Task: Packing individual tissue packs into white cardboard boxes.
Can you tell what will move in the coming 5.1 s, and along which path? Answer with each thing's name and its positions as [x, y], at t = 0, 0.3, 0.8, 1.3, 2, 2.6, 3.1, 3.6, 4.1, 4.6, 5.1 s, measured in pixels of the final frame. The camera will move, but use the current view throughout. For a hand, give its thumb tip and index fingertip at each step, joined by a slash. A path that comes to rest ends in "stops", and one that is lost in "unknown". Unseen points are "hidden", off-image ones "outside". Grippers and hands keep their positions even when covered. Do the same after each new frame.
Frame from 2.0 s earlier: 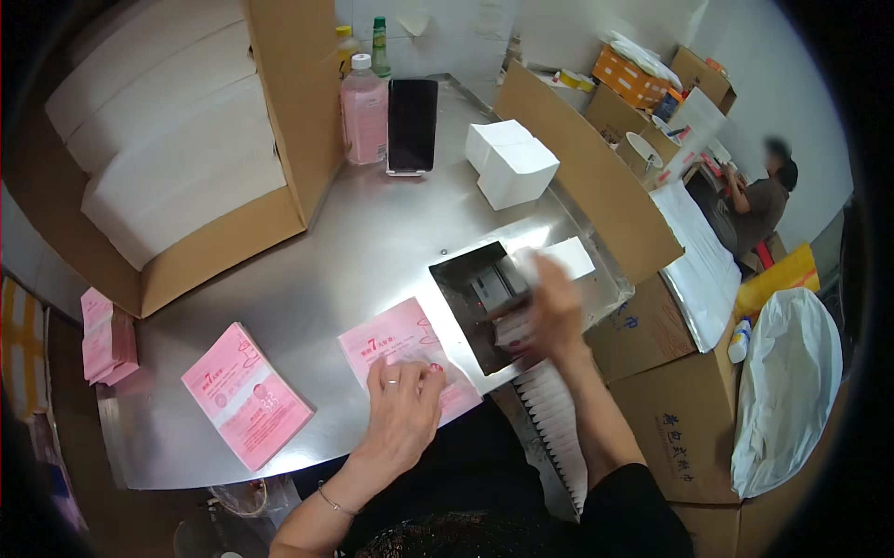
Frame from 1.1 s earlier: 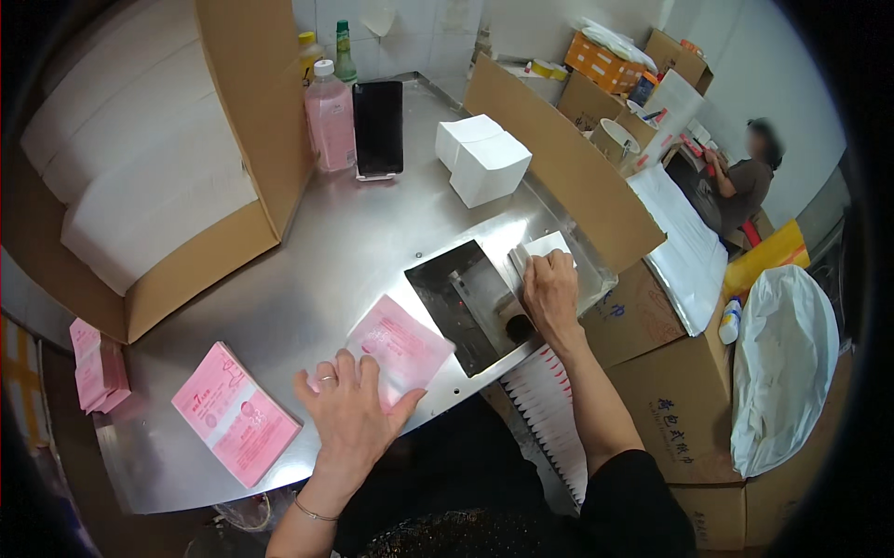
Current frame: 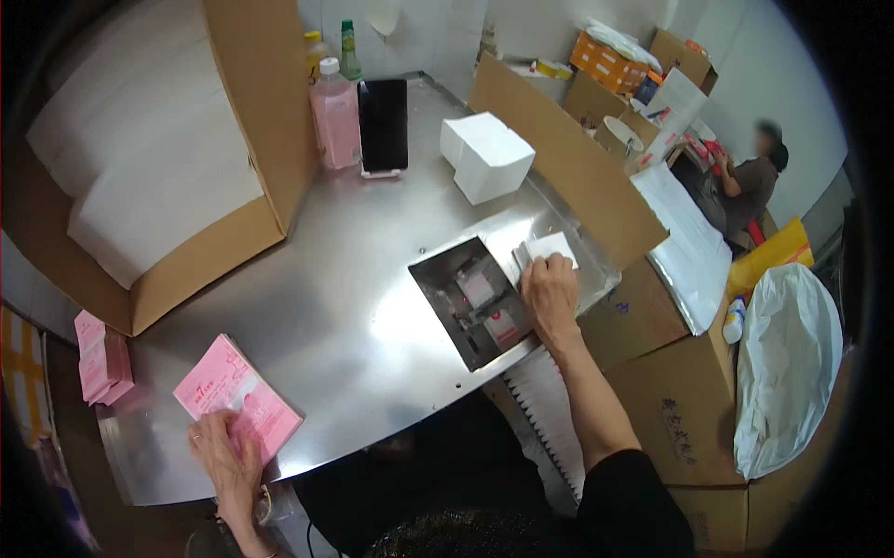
pink plastic tissue wrapper: [237, 399] [273, 382] [393, 354] [388, 334] [401, 354] [400, 353] [405, 350] [406, 352] [406, 351] [411, 352] [388, 319]
thin bundle of white tissues: [546, 252] [546, 252] [546, 252] [546, 252] [533, 111] [498, 136] [492, 133] [495, 136] [497, 137] [491, 149] hidden
left hand: [240, 442]/[232, 423] [291, 419]/[289, 410] [391, 395]/[403, 370] [397, 383]/[365, 331] [398, 389]/[371, 363] [395, 387]/[373, 359] [408, 389]/[399, 363] [410, 390]/[399, 362] [410, 390]/[399, 362] [411, 392]/[403, 361] [396, 398]/[392, 339]
right hand: [526, 266]/[535, 269] [525, 268]/[533, 268] [548, 264]/[547, 240] [383, 377]/[376, 364] [512, 144]/[511, 136] [485, 164]/[486, 158] [502, 157]/[498, 138] [477, 164]/[479, 160] [482, 164]/[483, 161] [503, 177]/[494, 147] [390, 351]/[389, 335]

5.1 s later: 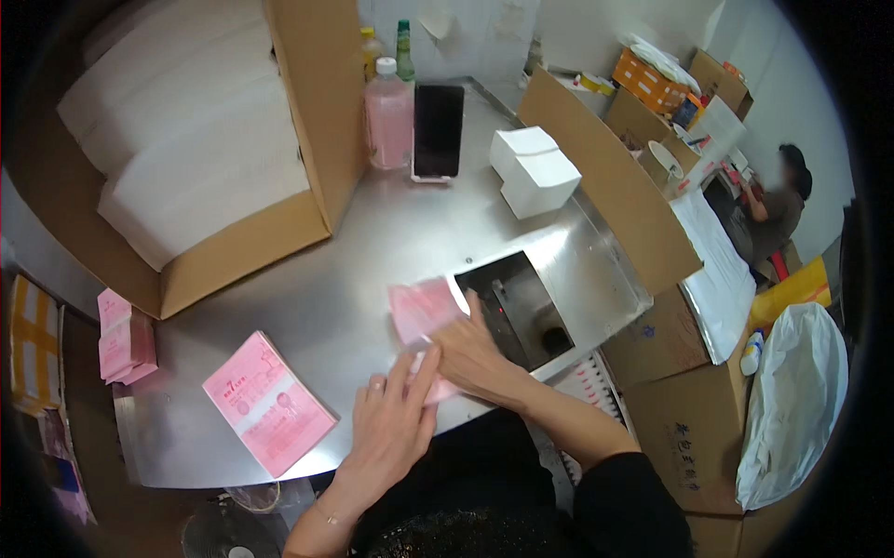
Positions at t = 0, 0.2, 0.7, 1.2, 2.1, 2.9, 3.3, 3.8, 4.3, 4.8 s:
pink plastic tissue wrapper: [426, 328] [482, 310] hidden hidden hidden hidden hidden hidden hidden hidden
pink plastic tissue wrapper: [268, 402] [268, 402] [270, 405] [267, 394] [441, 360] [446, 356] [456, 367] [464, 319] hidden hidden
pink plastic tissue wrapper: hidden hidden hidden hidden [267, 403] [267, 403] [267, 403] [267, 403] [270, 395] [424, 353]
stack of folded white tissues: [542, 184] [542, 184] [528, 189] [581, 260] [585, 270] stops
stack of folded white tissues: [518, 149] [518, 149] [503, 159] [553, 219] [564, 221] stops
left hand: [429, 406]/[432, 349] [427, 449]/[440, 409] [267, 438]/[259, 419] [263, 423]/[265, 418] [433, 418]/[426, 379] [450, 399]/[424, 371] [438, 395]/[436, 369] [414, 419]/[425, 371] [283, 429]/[281, 412] [423, 417]/[409, 372]
right hand: [424, 359]/[424, 343] [490, 317]/[494, 319] [505, 132]/[514, 139] [562, 193]/[560, 194] [447, 450]/[430, 432] [578, 259]/[579, 261] [588, 274]/[586, 250] [463, 329]/[460, 309] [568, 266]/[572, 263] [440, 445]/[424, 427]

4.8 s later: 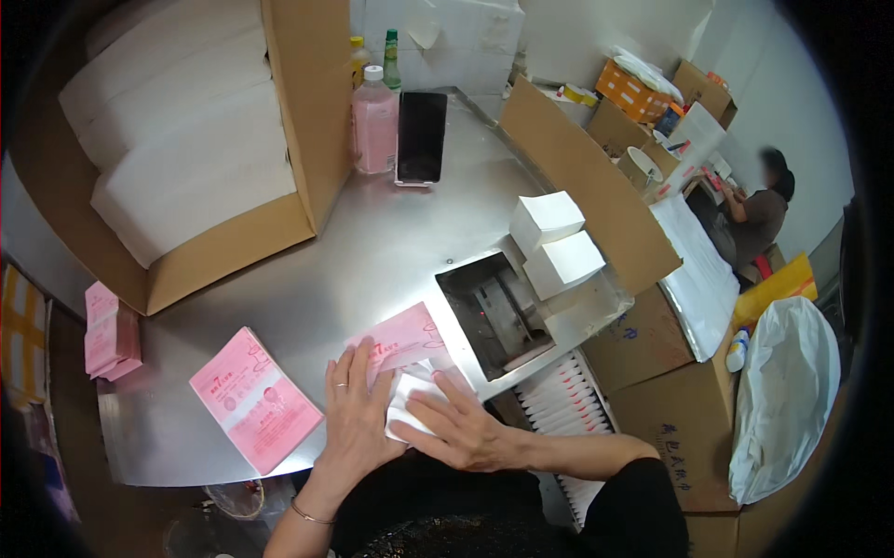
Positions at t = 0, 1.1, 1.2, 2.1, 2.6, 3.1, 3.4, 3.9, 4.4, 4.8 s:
pink plastic tissue wrapper: [256, 399] [256, 399] [256, 399] [379, 377] [410, 331] [426, 352] [437, 369] [462, 309] hidden hidden
pink plastic tissue wrapper: hidden hidden hidden [254, 399] [254, 399] [254, 399] [254, 399] [254, 399] [261, 387] [417, 355]
thin bundle of white tissues: hidden hidden hidden hidden hidden [568, 252] [508, 282] hidden hidden hidden
thin bundle of white tissues: hidden hidden hidden hidden hidden hidden hidden hidden [568, 253] [417, 408]
left hand: [406, 417]/[390, 371] [416, 410]/[406, 354] [424, 409]/[417, 352] [373, 418]/[385, 401] [432, 401]/[405, 346] [427, 387]/[404, 353] [427, 409]/[426, 374] [399, 436]/[406, 397] [269, 425]/[271, 400] [411, 414]/[403, 368]
right hand: [422, 445]/[406, 426] [421, 400]/[407, 376] [419, 385]/[408, 360] [560, 268]/[562, 252] [411, 384]/[406, 365] [549, 277]/[552, 269] [512, 319]/[507, 293] [465, 319]/[465, 316] [550, 276]/[551, 265] [438, 413]/[424, 392]

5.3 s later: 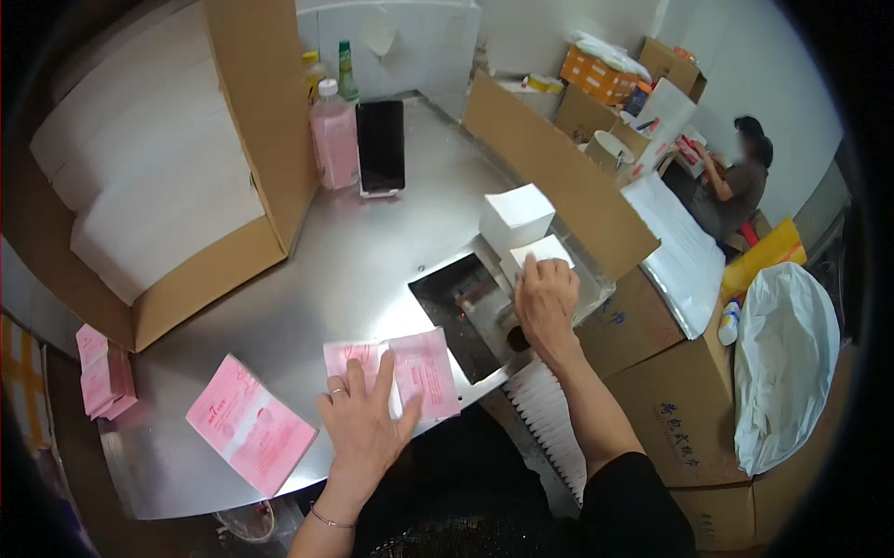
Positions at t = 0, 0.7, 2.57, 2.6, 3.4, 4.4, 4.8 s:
pink plastic tissue wrapper: [394, 374] [413, 361] hidden hidden hidden hidden hidden
pink plastic tissue wrapper: [250, 423] [250, 423] [394, 337] [396, 347] [410, 360] [449, 312] hidden
left hand: [406, 398]/[384, 363] [414, 417]/[409, 365] [416, 404]/[393, 356] [408, 401]/[386, 353] [430, 398]/[400, 374] [400, 437]/[397, 400] [252, 447]/[244, 429]
right hand: [514, 284]/[521, 273] [415, 410]/[402, 388] [399, 387]/[395, 375] [395, 394]/[391, 383] [525, 277]/[531, 272] [451, 325]/[450, 317] [523, 275]/[529, 275]

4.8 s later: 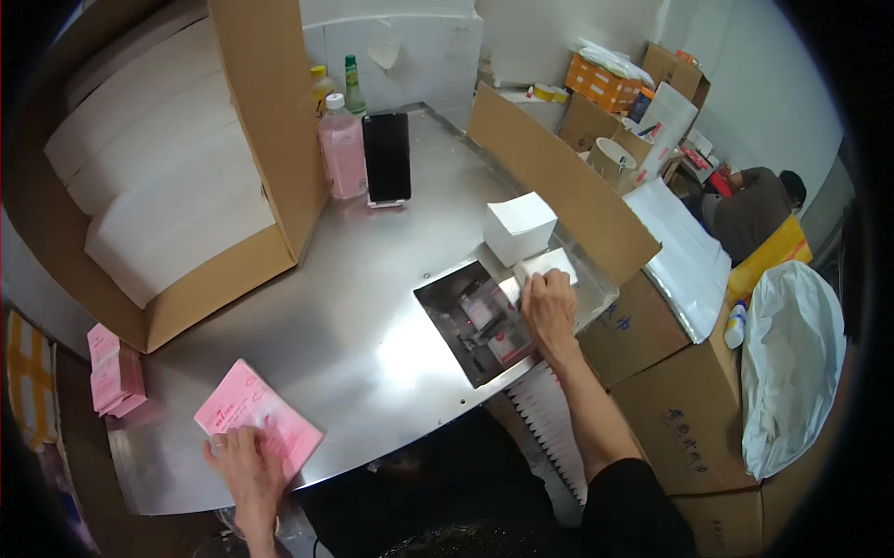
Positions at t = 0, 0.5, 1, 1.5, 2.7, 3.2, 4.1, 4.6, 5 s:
pink plastic tissue wrapper: [258, 418] [402, 373] [398, 386] [404, 368] hidden hidden hidden hidden hidden
pink plastic tissue wrapper: hidden [256, 430] [256, 430] [256, 430] [263, 393] [372, 379] [401, 376] [413, 367] [421, 379]
stack of folded white tissues: [545, 268] [545, 268] [545, 268] [410, 408] hidden hidden hidden hidden hidden
stack of folded white tissues: [518, 227] [518, 227] [518, 227] [518, 227] [525, 257] [530, 265] stops
thin bundle of white tissues: hidden hidden hidden hidden hidden hidden hidden [549, 244] [466, 301]
left hand: [257, 448]/[249, 431] [418, 425]/[407, 384] [408, 413]/[390, 368] [406, 423]/[386, 383] [274, 423]/[261, 402] [378, 414]/[376, 406] [414, 401]/[396, 363] [429, 403]/[399, 380] [415, 410]/[407, 378]
right hand: [526, 281]/[532, 280] [447, 394]/[433, 377] [471, 334]/[479, 310] [438, 432]/[413, 416] [525, 269]/[536, 244] [531, 261]/[534, 257] [491, 305]/[494, 286] [533, 261]/[535, 260] [485, 341]/[470, 318]

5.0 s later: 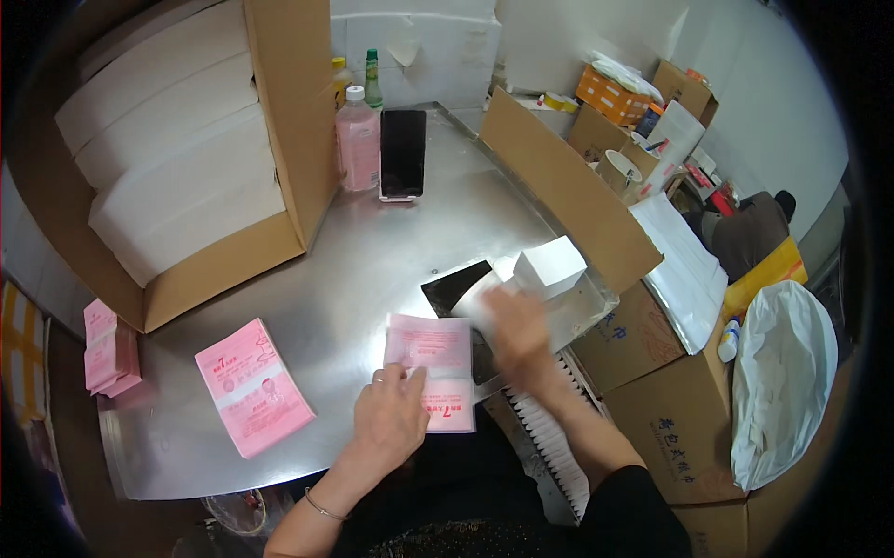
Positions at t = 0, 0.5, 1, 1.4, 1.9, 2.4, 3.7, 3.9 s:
pink plastic tissue wrapper: [430, 371] [461, 314] hidden hidden hidden hidden hidden hidden
pink plastic tissue wrapper: [253, 386] [253, 386] [255, 380] [408, 357] [399, 363] [431, 369] stops
thin bundle of white tissues: hidden hidden [559, 251] [409, 392] hidden hidden hidden hidden
left hand: [420, 403]/[415, 371] [387, 428]/[392, 388] [258, 423]/[254, 403] [414, 415]/[410, 380] [404, 400]/[393, 360] [428, 409]/[417, 378] [414, 410]/[406, 371] [415, 412]/[406, 371]
right hand: [494, 339]/[481, 315] [463, 327]/[464, 325] [541, 267]/[544, 262] [447, 404]/[434, 381] [516, 290]/[520, 276] [524, 302]/[519, 281] [543, 275]/[542, 263] [546, 274]/[544, 266]

